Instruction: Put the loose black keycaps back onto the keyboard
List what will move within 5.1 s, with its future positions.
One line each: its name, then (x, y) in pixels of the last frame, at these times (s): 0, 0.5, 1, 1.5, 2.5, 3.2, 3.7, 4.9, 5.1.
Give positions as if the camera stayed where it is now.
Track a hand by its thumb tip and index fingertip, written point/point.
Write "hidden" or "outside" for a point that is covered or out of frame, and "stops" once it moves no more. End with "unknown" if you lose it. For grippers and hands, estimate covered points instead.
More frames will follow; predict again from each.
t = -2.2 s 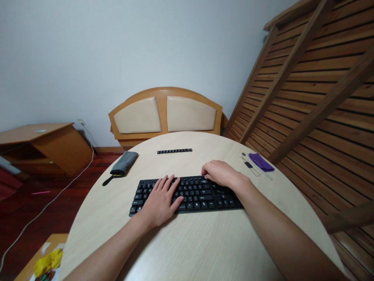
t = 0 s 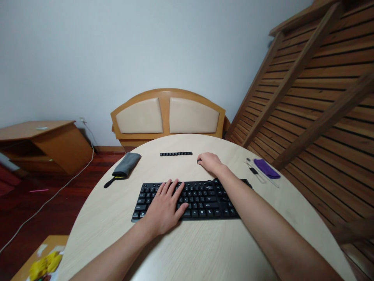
black keycap: (198, 162) (205, 178) (205, 182) (205, 182) (205, 183) hidden hidden hidden hidden
black keycap: (191, 153) (191, 153) (191, 153) (191, 153) (191, 153) (191, 153) (191, 153) (193, 178) (196, 182)
right hand: (199, 163)/(199, 161) (206, 179)/(202, 177) (205, 181)/(202, 181) stops

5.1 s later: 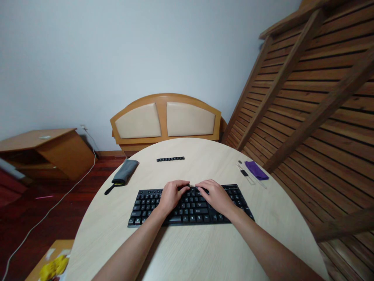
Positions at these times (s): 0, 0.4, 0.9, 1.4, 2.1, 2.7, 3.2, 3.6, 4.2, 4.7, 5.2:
black keycap: (183, 158) (183, 158) (183, 158) (183, 158) (183, 158) (183, 158) (183, 158) (183, 158) (184, 164) (184, 170) (187, 185)
left hand: (188, 187)/(191, 184) (191, 190)/(195, 187) (193, 190)/(198, 190) (192, 190)/(193, 188) (192, 190)/(194, 189) (192, 190)/(195, 189) (191, 190)/(194, 189) (187, 175)/(188, 176) (182, 163)/(187, 158) (181, 170)/(184, 171) (186, 187)/(189, 185)

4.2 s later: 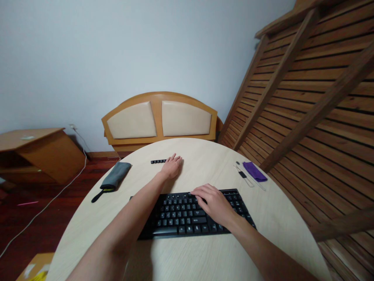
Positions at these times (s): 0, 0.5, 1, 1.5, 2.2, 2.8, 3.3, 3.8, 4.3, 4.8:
black keycap: (179, 167) (180, 172) (184, 190) (184, 190) (185, 193) stops
left hand: (178, 165)/(183, 159) (177, 173)/(180, 174) (182, 192)/(185, 189) (184, 192)/(186, 189) (183, 195)/(187, 193) (184, 196)/(188, 194) (184, 194)/(186, 194) (184, 194)/(186, 196) (185, 195)/(187, 197) (184, 193)/(186, 193)
right hand: (198, 196)/(191, 195) (197, 196)/(190, 195) (197, 196)/(190, 195) (201, 192)/(195, 189) (208, 192)/(198, 187) (198, 201)/(192, 192) (196, 209)/(188, 195) (195, 209)/(188, 196) (195, 211)/(187, 196) (194, 220)/(186, 199)

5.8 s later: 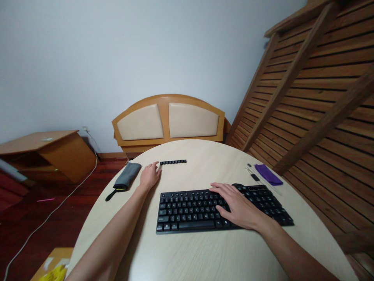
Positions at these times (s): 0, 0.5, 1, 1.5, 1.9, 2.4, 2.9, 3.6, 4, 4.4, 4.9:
black keyboard: (220, 209) (209, 205) stops
black keycap: (161, 163) (160, 166) (160, 189) (161, 191) (161, 192) (161, 191) (161, 192) (162, 192) (161, 193) (161, 194) (158, 192)
left hand: (160, 169)/(158, 162) (160, 168)/(160, 167) (161, 191)/(163, 188) (163, 192)/(164, 193) (162, 194)/(165, 193) (162, 192)/(165, 195) (163, 194)/(166, 194) (164, 192)/(164, 197) (165, 191)/(164, 195) (165, 193)/(165, 196) (171, 197)/(173, 188)
right hand: (219, 206)/(210, 192) (217, 207)/(209, 193) (209, 216)/(202, 198) stops

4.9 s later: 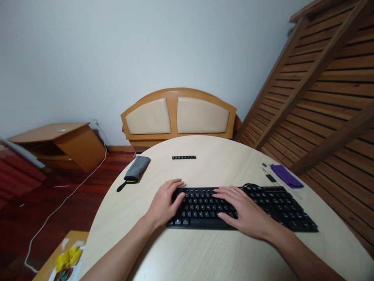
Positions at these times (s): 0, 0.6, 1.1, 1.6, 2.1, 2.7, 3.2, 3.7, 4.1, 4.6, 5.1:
black keycap: (195, 157) (195, 157) (201, 163) (209, 180) (209, 184) (208, 186) (208, 186) (208, 186) (208, 186) hidden hidden
black keycap: (192, 157) (192, 157) (192, 157) (192, 157) (192, 157) (192, 157) (192, 157) (192, 157) (192, 157) (193, 158) (201, 177)
left hand: (183, 193)/(184, 184) (201, 226)/(202, 196) (189, 220)/(193, 192) (194, 224)/(199, 194) stops
right hand: (220, 214)/(213, 198) (200, 160)/(198, 155) (202, 164)/(202, 164) (210, 182)/(208, 184) (210, 185)/(208, 186) (209, 186)/(209, 185) (209, 185)/(210, 185) (209, 186)/(208, 187) (200, 167)/(197, 160) (194, 159)/(193, 157) (203, 178)/(202, 179)

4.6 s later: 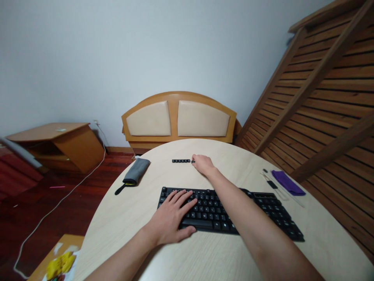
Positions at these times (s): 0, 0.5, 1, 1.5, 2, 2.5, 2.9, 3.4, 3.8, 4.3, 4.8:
black keycap: (193, 162) (202, 182) (203, 188) (203, 191) (203, 192) (203, 191) (203, 191) (203, 191) hidden hidden hidden
black keycap: (189, 161) (189, 161) (189, 161) (189, 161) (189, 161) (189, 161) (189, 161) (193, 163) (197, 183) (198, 189) (198, 191)
right hand: (194, 163)/(194, 160) (203, 183)/(202, 183) (204, 190)/(202, 190) (205, 193)/(203, 190) (204, 193)/(203, 191) (205, 184)/(203, 187) (196, 166)/(193, 159) (193, 167)/(192, 164) (198, 186)/(197, 185) (199, 191)/(199, 190) (199, 193)/(198, 190)

